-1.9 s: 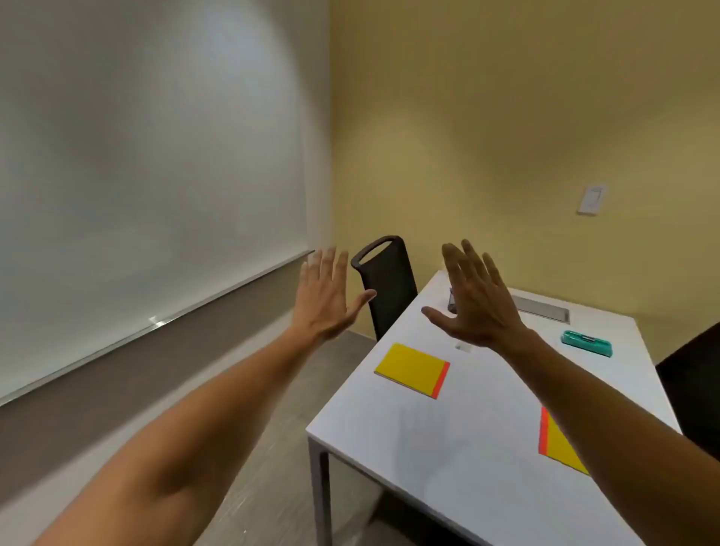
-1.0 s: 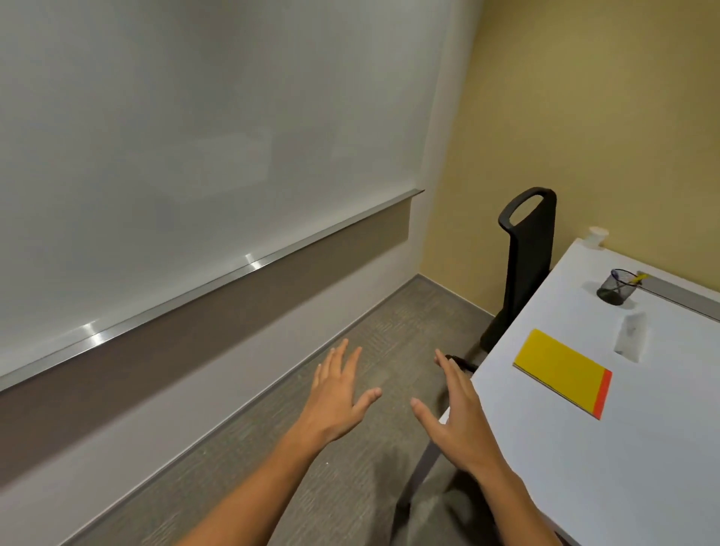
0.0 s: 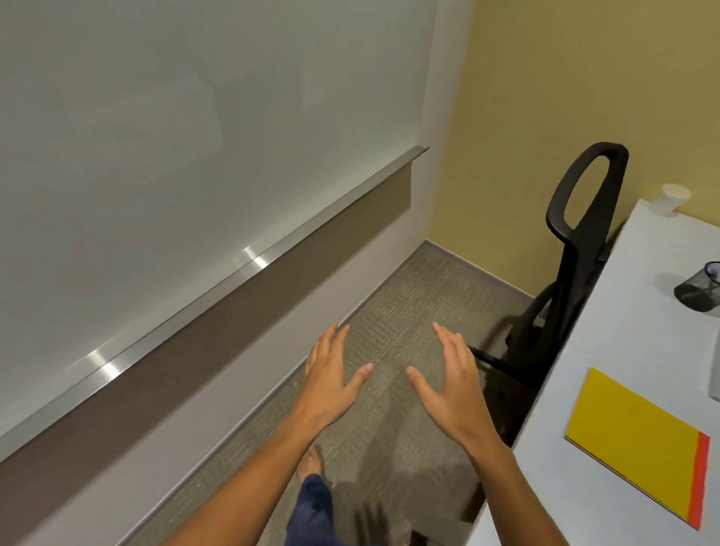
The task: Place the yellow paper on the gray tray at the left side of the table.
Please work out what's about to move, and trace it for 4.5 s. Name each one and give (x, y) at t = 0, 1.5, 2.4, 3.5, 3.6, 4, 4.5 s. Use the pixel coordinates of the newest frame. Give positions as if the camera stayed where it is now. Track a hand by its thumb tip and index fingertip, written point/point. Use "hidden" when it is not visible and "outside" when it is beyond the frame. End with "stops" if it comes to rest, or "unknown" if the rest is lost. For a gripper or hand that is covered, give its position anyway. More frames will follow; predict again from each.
yellow paper pad with red strip: (638, 446) (638, 446) (625, 440) (613, 352) (627, 325) (613, 229) (612, 140)
left hand: (371, 365)/(343, 325) (638, 367)/(652, 349) (610, 410)/(614, 389) (595, 301)/(599, 302) (598, 274)/(606, 274) (578, 179)/(593, 183) (579, 104)/(591, 108)
right hand: (410, 371)/(436, 325) (650, 431)/(709, 464) (620, 436)/(622, 476) (620, 376)/(628, 401) (635, 347)/(649, 368) (618, 244)/(638, 253) (605, 127)/(635, 147)

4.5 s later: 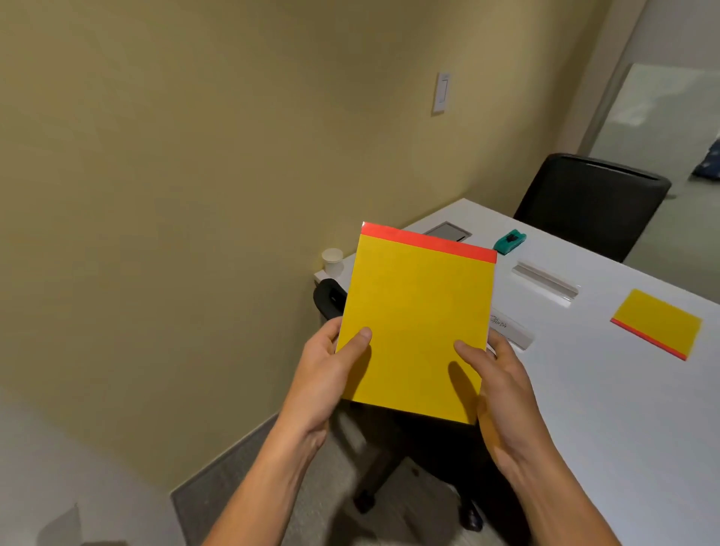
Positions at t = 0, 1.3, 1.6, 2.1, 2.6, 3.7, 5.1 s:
yellow paper pad with red strip: (416, 322) (350, 183) (364, 170) (414, 176) (413, 198) (417, 234) (409, 233)
left hand: (368, 331)/(375, 319) (312, 181)/(325, 179) (325, 168)/(338, 165) (376, 169)/(388, 170) (383, 192)/(391, 193) (387, 247)/(384, 250) (392, 269)/(382, 259)
right hand: (461, 344)/(465, 320) (361, 197)/(377, 194) (372, 182)/(389, 179) (425, 187)/(441, 184) (418, 203)/(436, 206) (426, 249)/(436, 240) (418, 245)/(419, 245)

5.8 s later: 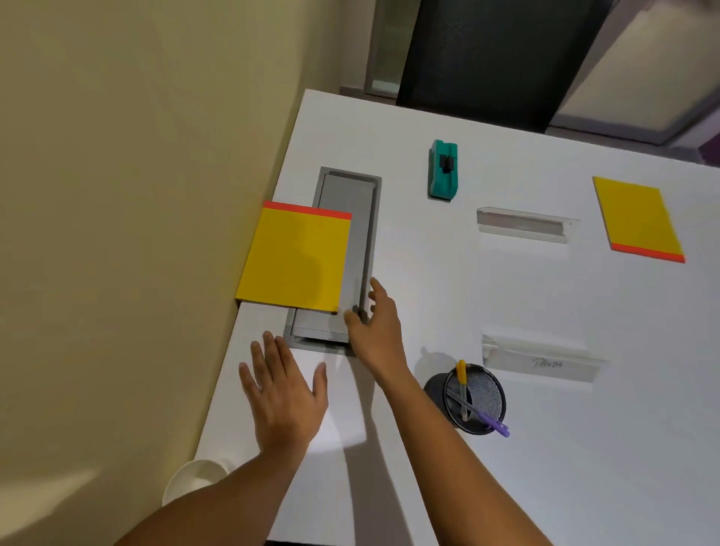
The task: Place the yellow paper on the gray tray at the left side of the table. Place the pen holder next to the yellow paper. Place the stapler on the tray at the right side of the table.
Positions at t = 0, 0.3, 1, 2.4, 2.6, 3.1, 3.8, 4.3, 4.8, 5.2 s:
black mesh pen holder with pens: (470, 399) (470, 399) (460, 396) (332, 310) (304, 314) (262, 312) (255, 320) (251, 324) stops
left hand: (318, 368)/(273, 342) (319, 366)/(274, 342) (321, 368)/(276, 344) (321, 377)/(282, 352) (325, 391)/(288, 364) (330, 402)/(294, 373) (332, 402)/(296, 371) (328, 403)/(293, 374) (355, 437)/(323, 385) (423, 432)/(389, 360)
right hand: (347, 309)/(373, 277) (377, 333)/(416, 285) (441, 408)/(480, 350) (311, 337)/(354, 273) (282, 345)/(321, 275) (250, 347)/(267, 264) (257, 354)/(271, 263) (317, 368)/(337, 298) (430, 443)/(444, 366) (577, 505)/(613, 428)

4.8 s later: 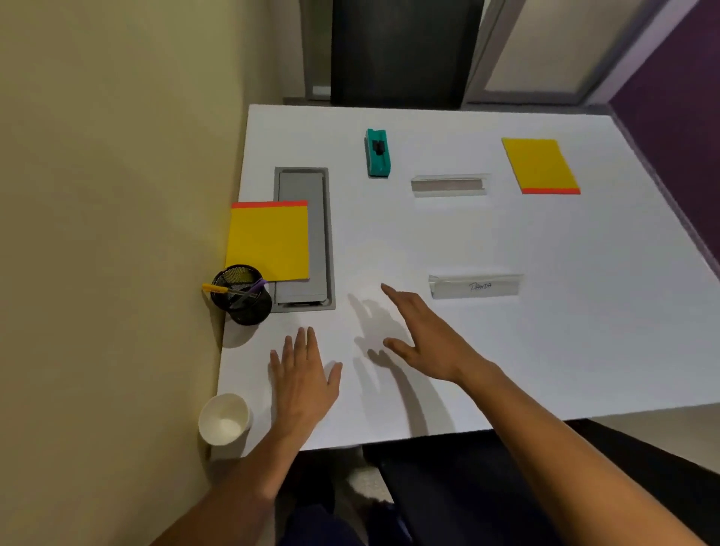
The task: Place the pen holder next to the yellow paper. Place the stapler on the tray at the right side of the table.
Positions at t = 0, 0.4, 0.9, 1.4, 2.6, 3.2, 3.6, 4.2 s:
left hand: (338, 362)/(308, 330) (379, 330)/(349, 291) (604, 413)/(554, 321) outside outside outside outside outside
right hand: (385, 337)/(386, 282) (468, 333)/(481, 282) (677, 434)/outside outside outside outside outside outside

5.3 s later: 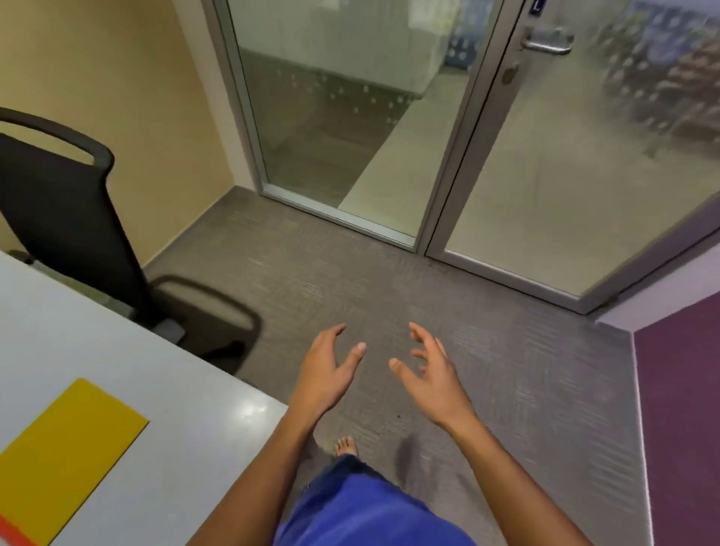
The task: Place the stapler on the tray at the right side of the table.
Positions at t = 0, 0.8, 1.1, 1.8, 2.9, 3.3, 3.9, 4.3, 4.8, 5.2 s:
left hand: (363, 342)/(344, 322) (309, 208)/(288, 214) (299, 176)/(277, 182) (177, 123)/(157, 130) (14, 68)/outside outside outside outside outside outside
right hand: (391, 359)/(408, 322) (332, 208)/(330, 187) (314, 162)/(304, 142) (180, 124)/(166, 103) (17, 85)/outside outside outside outside outside outside

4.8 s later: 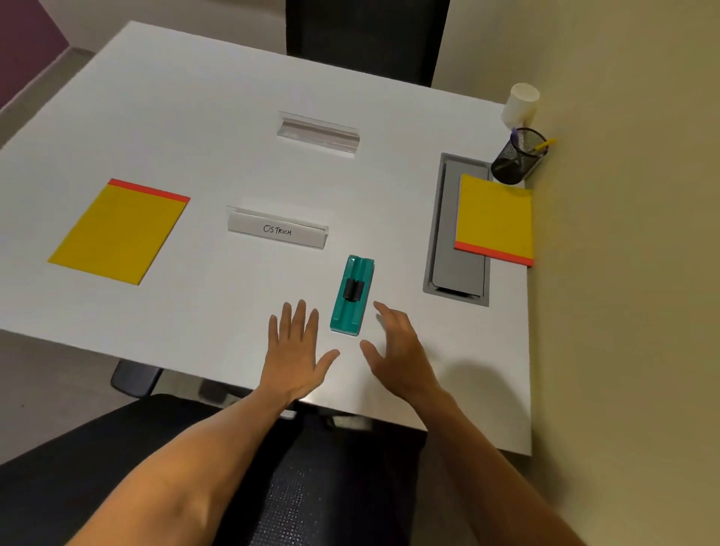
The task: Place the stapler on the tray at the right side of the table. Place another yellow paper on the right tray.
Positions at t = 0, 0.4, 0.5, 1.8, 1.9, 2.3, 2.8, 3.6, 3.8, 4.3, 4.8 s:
teal stapler: (352, 294) (352, 294) (351, 292) (513, 294) (512, 295) (512, 292) (514, 302) (514, 302) hidden hidden hidden
yellow paper pad with red strip: (122, 231) (122, 231) (122, 231) (122, 231) (122, 231) (122, 231) (122, 231) (122, 231) (122, 231) (130, 230) (131, 250)
left hand: (336, 347)/(312, 310) (335, 342)/(317, 304) (335, 341)/(317, 304) (330, 338)/(315, 309) (330, 338)/(315, 309) (330, 339)/(315, 309) (332, 337)/(318, 307) (207, 287)/(216, 273) (144, 267)/(142, 249) (102, 248)/(47, 228) (94, 260)/(65, 265)
right hand: (362, 340)/(375, 303) (329, 307)/(365, 276) (323, 302)/(365, 270) (500, 307)/(522, 302) (500, 307)/(521, 300) (486, 302)/(537, 286) (386, 312)/(403, 276) (233, 280)/(254, 248) (199, 272)/(229, 249) (111, 257)/(169, 244) (136, 263)/(151, 267)

